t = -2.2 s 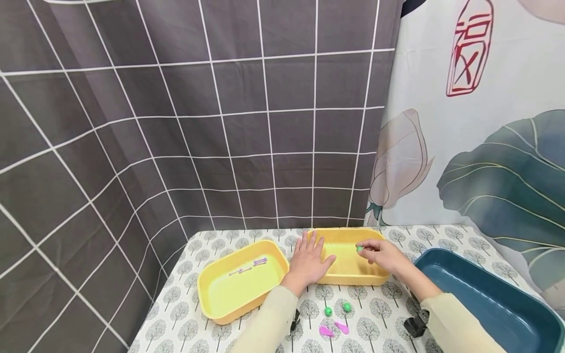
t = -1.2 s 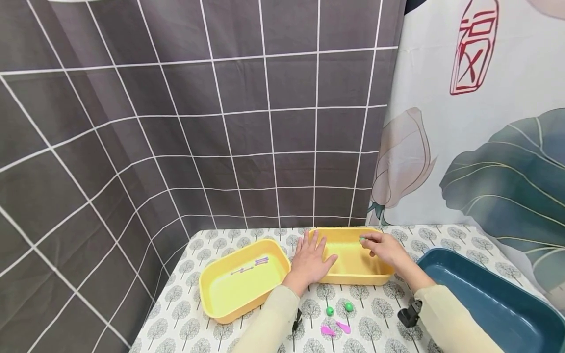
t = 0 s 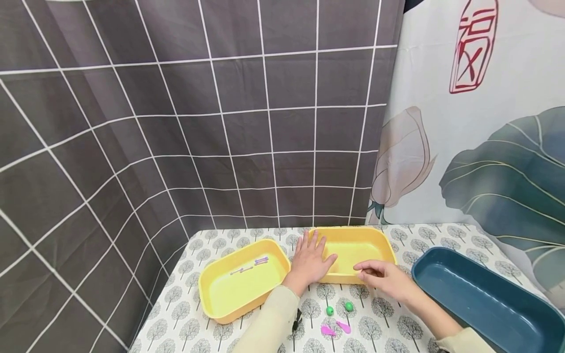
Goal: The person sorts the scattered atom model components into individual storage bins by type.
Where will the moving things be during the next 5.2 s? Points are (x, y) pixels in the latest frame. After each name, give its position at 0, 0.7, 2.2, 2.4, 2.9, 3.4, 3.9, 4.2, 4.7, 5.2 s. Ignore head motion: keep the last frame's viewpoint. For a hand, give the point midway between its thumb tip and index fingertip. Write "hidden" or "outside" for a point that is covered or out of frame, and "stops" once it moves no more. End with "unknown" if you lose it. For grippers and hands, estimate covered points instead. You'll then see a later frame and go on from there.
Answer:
green atom ball: (349, 307) (349, 307) (348, 306) (348, 306) (350, 304) (350, 286) (352, 266) (352, 254) (352, 246) (343, 255)
right hand: (361, 274) (357, 291) (350, 312) (350, 313) (351, 311) (352, 292) (355, 271) (354, 259) (355, 250) (360, 247)

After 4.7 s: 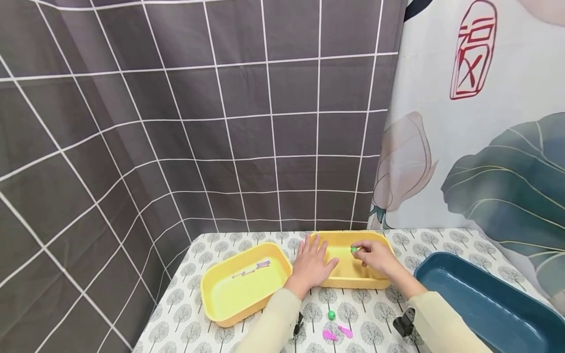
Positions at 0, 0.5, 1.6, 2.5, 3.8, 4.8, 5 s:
green atom ball: (354, 250) (345, 259) hidden hidden hidden hidden hidden
green atom ball: (331, 315) (331, 315) (331, 315) (331, 315) (334, 311) (343, 294) (345, 287)
right hand: (357, 253) (362, 251) (345, 297) (335, 311) (335, 318) (346, 300) (348, 293)

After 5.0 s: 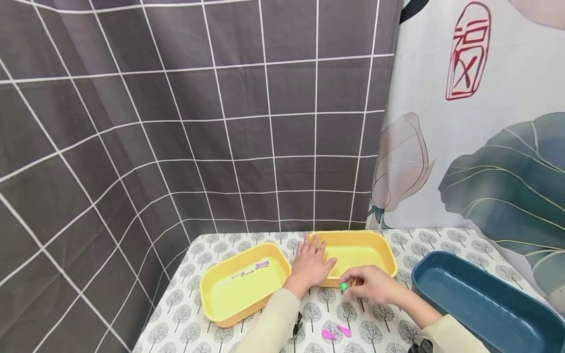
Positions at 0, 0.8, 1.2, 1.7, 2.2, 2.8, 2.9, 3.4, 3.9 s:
green atom ball: (343, 286) (353, 258) (353, 250) (351, 248) (335, 249) stops
right hand: (346, 292) (356, 262) (356, 254) (356, 251) (368, 249) (406, 256) (412, 259) (456, 279) (497, 293)

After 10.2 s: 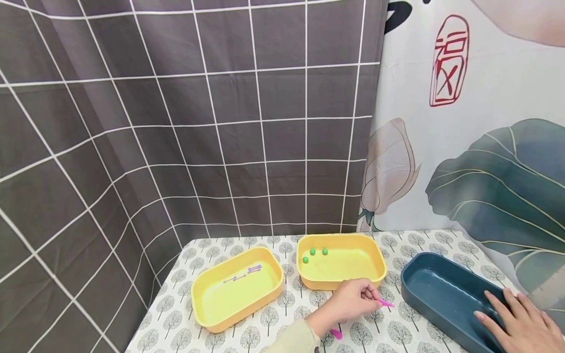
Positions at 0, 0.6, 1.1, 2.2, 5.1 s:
pink teardrop model piece: (385, 303) (399, 296) (412, 286) (435, 269) (432, 289)
left hand: (385, 307) (399, 298) (412, 289) (435, 273) (386, 308)

